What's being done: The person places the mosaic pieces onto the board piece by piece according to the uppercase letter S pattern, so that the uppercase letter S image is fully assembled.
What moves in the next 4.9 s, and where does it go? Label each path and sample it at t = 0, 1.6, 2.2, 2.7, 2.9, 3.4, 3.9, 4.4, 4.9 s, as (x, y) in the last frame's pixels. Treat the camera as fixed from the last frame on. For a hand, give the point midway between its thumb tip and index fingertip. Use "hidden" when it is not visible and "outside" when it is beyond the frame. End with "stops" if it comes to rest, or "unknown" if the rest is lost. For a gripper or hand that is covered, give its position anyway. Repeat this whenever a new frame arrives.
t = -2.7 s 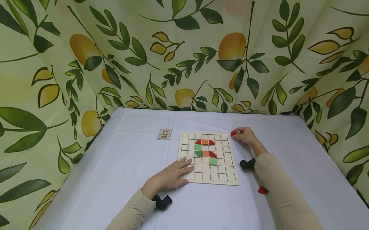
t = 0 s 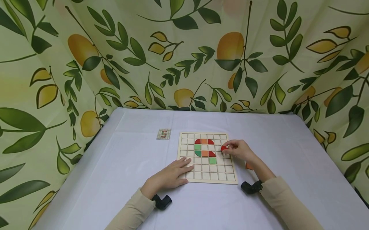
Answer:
red quarter-circle mosaic piece: (224, 148) (217, 161) (215, 166) stops
right hand: (225, 150) (218, 164) (216, 169) (215, 170) (214, 170) (214, 170) (218, 168) (225, 167) (237, 168)

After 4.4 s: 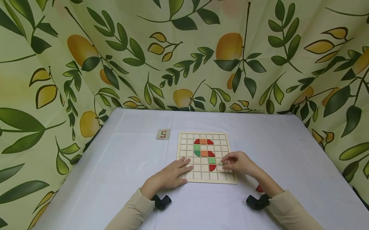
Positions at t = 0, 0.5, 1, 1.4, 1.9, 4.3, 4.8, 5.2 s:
orange square mosaic piece: hidden hidden hidden (249, 165) (249, 165) (245, 163) (241, 163) (236, 163)
right hand: (224, 167) (237, 168) (247, 167) (253, 168) (255, 168) (251, 167) (246, 166) (241, 167)

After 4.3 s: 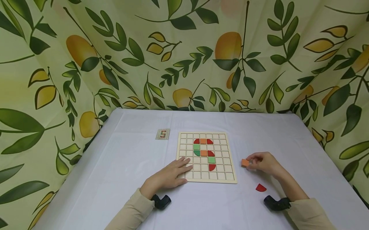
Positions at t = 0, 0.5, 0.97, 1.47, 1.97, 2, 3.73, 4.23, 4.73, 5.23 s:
orange square mosaic piece: (245, 163) (241, 163) (236, 163) (229, 164) (222, 165) (222, 165) (209, 167) (207, 167) stops
right hand: (250, 167) (245, 166) (240, 166) (233, 168) (226, 168) (225, 168) (213, 170) (210, 170) stops

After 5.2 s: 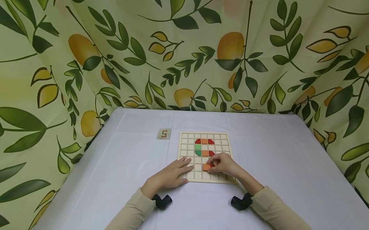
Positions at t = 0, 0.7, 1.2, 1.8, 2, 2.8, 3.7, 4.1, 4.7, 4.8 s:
right hand: (209, 170) (209, 170) (210, 170) (216, 169) (219, 168) (234, 167) (248, 176) (255, 179) (266, 187) (266, 188)

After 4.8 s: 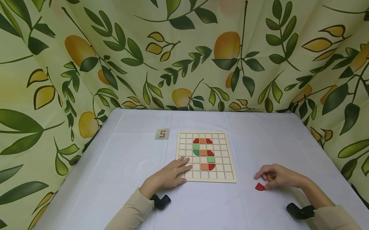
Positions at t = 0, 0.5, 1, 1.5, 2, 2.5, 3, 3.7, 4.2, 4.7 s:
red quarter-circle mosaic piece: (259, 187) (259, 187) (257, 187) (255, 185) (245, 175) (238, 171) (232, 167) (226, 165) (220, 164) (215, 166)
right hand: (264, 186) (263, 188) (263, 189) (260, 187) (251, 179) (244, 174) (238, 172) (230, 169) (224, 168) (220, 169)

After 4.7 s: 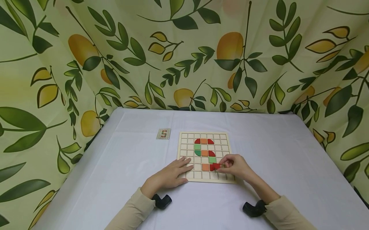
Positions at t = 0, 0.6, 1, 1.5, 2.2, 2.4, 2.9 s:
red quarter-circle mosaic piece: (216, 166) (209, 165) (205, 165) (202, 164) (199, 165) stops
right hand: (221, 170) (213, 169) (209, 169) (205, 169) (203, 169) stops

